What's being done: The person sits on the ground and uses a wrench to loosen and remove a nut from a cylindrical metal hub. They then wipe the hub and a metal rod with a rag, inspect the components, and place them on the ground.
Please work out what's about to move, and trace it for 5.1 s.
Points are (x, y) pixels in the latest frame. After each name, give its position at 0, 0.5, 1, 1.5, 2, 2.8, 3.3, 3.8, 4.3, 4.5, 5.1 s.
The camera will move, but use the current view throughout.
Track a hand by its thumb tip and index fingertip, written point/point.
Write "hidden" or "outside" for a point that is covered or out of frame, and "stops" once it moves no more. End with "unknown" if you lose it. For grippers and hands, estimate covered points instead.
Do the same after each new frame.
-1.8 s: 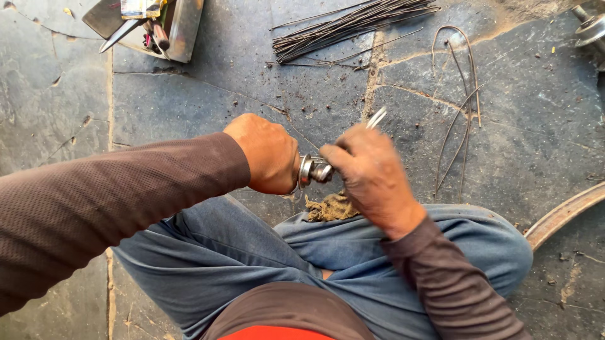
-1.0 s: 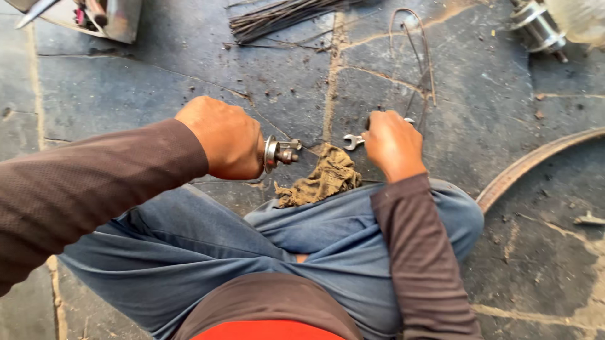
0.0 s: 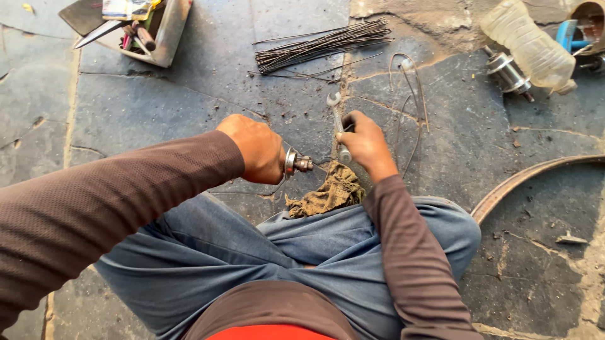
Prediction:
cylindrical metal hub: (286, 161) (315, 153) (310, 157) (308, 159) (316, 148) (309, 156) (299, 156) (303, 163) (297, 158) (301, 153) (312, 161)
open-ended wrench: (339, 127) (342, 192) (326, 202) (334, 157) (337, 200) (316, 198) (340, 178) (314, 211) (356, 135) (330, 198) (356, 134)
dark threaded axle rod: (303, 163) (331, 157) (324, 159) (324, 160) (332, 152) (322, 159) (314, 161) (316, 167) (312, 162) (316, 158) (325, 166)
small metal nut: (302, 163) (330, 157) (329, 159) (325, 161) (333, 153) (324, 161) (314, 161) (319, 167) (312, 162) (316, 158) (326, 166)
left hand: (284, 171)/(267, 167) (309, 161)/(291, 159) (305, 163)/(289, 162) (295, 161)/(284, 156) (305, 156)/(293, 154) (300, 161)/(290, 158) (291, 162)/(276, 157) (294, 168)/(280, 163) (288, 163)/(272, 158) (294, 161)/(277, 155) (296, 161)/(281, 157)
right hand: (344, 141)/(348, 135) (338, 185)/(330, 184) (327, 192)/(318, 200) (337, 160)/(329, 158) (335, 185)/(324, 184) (317, 180)/(309, 181) (327, 169)/(321, 170) (318, 183)/(302, 191) (347, 144)/(351, 131) (325, 174)/(315, 178) (336, 160)/(328, 157)

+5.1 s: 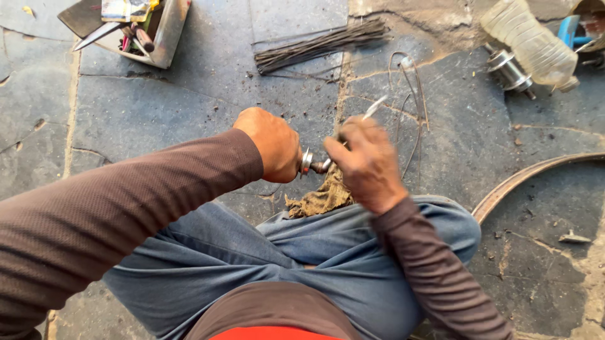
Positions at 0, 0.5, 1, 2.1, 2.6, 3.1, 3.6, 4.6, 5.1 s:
cylindrical metal hub: (303, 161) (303, 153) (304, 166) (300, 169) (301, 177) (306, 178) (308, 183) (291, 199) (294, 210)
open-ended wrench: (354, 132) (384, 147) (378, 154) stops
dark threaded axle rod: (319, 167) (319, 161) (317, 170) hidden (315, 184) hidden hidden hidden hidden
left hand: (285, 162)/(270, 157) (287, 160)/(271, 155) (288, 166)/(278, 160) (281, 171)/(271, 164) (283, 177)/(273, 170) (288, 178)/(276, 169) (287, 185)/(281, 175) (276, 210)/(258, 197) (277, 208)/(265, 200)
right hand: (331, 161)/(322, 157) (339, 137)/(351, 139) (306, 179)/(317, 163) (315, 179)/(308, 186) (310, 194)/(312, 183) (317, 194)/(327, 182) (313, 204)/(308, 207) (308, 212)/(299, 221) (298, 228)/(308, 230)

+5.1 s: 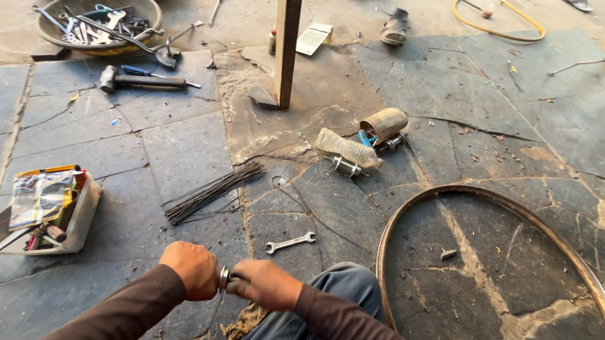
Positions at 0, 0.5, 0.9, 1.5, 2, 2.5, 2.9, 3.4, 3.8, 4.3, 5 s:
cylindrical metal hub: (222, 278) (218, 277) (218, 273) (216, 273) (219, 277) (219, 284) (215, 286) (215, 281) (216, 277) (204, 275) (212, 271)
dark threaded axle rod: hidden hidden hidden hidden hidden hidden (229, 285) (226, 283) (222, 280) (218, 276) (225, 271)
left hand: (207, 279)/(197, 279) (204, 281)/(193, 281) (203, 280)/(195, 278) (198, 283)/(192, 280) (201, 285)/(193, 283) (204, 297)/(197, 291) (203, 296)/(199, 290) (200, 291)/(196, 285) (199, 289)/(197, 287) (192, 286)/(185, 284) (197, 279)/(190, 276)
right hand: (228, 285)/(238, 287) (231, 284)/(234, 277) (231, 281)/(234, 277) (226, 280)/(232, 270) (228, 280)/(231, 273) (232, 283)/(232, 275) (226, 288)/(231, 283) (227, 278)/(228, 293) (229, 277)/(231, 280) (214, 285)/(220, 269) (220, 275)/(227, 263)

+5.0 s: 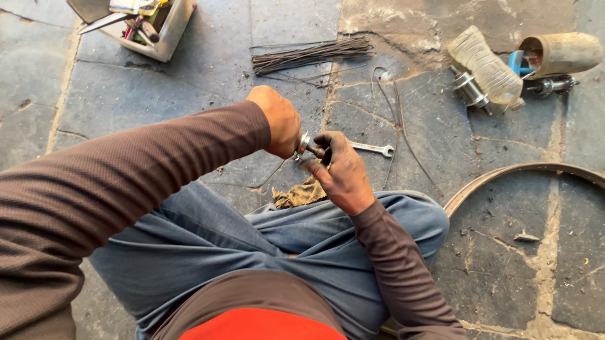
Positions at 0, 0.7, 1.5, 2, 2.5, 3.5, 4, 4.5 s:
dark threaded axle rod: (315, 150) (321, 145) (317, 141) stops
right hand: (313, 152)/(321, 144) (317, 157)/(321, 152) (327, 144)/(328, 134) (328, 148)/(328, 133) (329, 148)/(325, 140) (333, 143)/(330, 132) (330, 139)/(320, 146) (320, 146)/(322, 137)

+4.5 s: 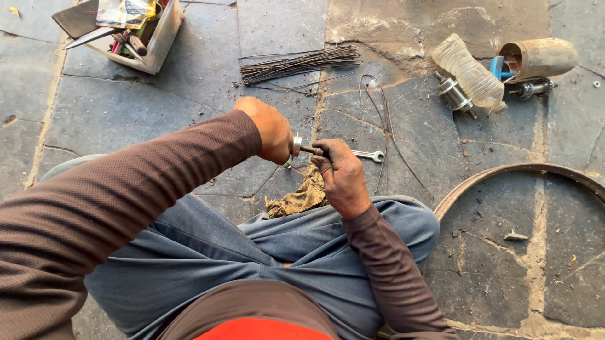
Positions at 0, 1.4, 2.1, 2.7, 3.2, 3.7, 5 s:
cylindrical metal hub: (294, 144) (291, 146) (268, 156) (138, 87) (135, 50) (154, 62) (216, 88)
dirty brown rag: (300, 195) (300, 195) (300, 195) (300, 195) (300, 195) (289, 168) (270, 147)
dark threaded axle rod: (309, 149) (308, 150) (295, 149) (202, 89) stops
small metal nut: (320, 151) hidden hidden (311, 104) stops
long ring spanner: hidden hidden (266, 182) (150, 69) stops
left hand: (279, 153)/(273, 148) (276, 151)/(268, 148) (263, 165)/(244, 153) (139, 60)/(162, 71) (97, 29)/(147, 28) (119, 52)/(157, 42) (198, 68)/(220, 75)
right hand: (313, 155)/(315, 146) (327, 144)/(319, 157) (327, 135)/(333, 139) (288, 140)/(299, 144) (273, 141)/(286, 144) (273, 146)/(276, 142) (253, 111)/(251, 100)

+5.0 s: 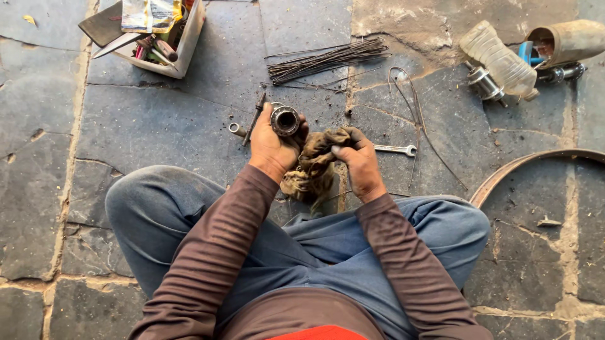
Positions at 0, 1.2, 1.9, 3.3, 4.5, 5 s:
cylindrical metal hub: (285, 121) (297, 125) (297, 123) (329, 125) (332, 97) (348, 96)
left hand: (266, 101)/(289, 107) (282, 102)/(297, 110) (290, 100)/(291, 105) (354, 132)/(348, 111) (268, 77)/(286, 88) (272, 77)/(279, 84)
right hand: (333, 148)/(329, 136) (343, 136)/(340, 124) (322, 149)/(320, 131) (349, 122)/(346, 112) (326, 100)/(340, 87) (345, 98)/(354, 84)

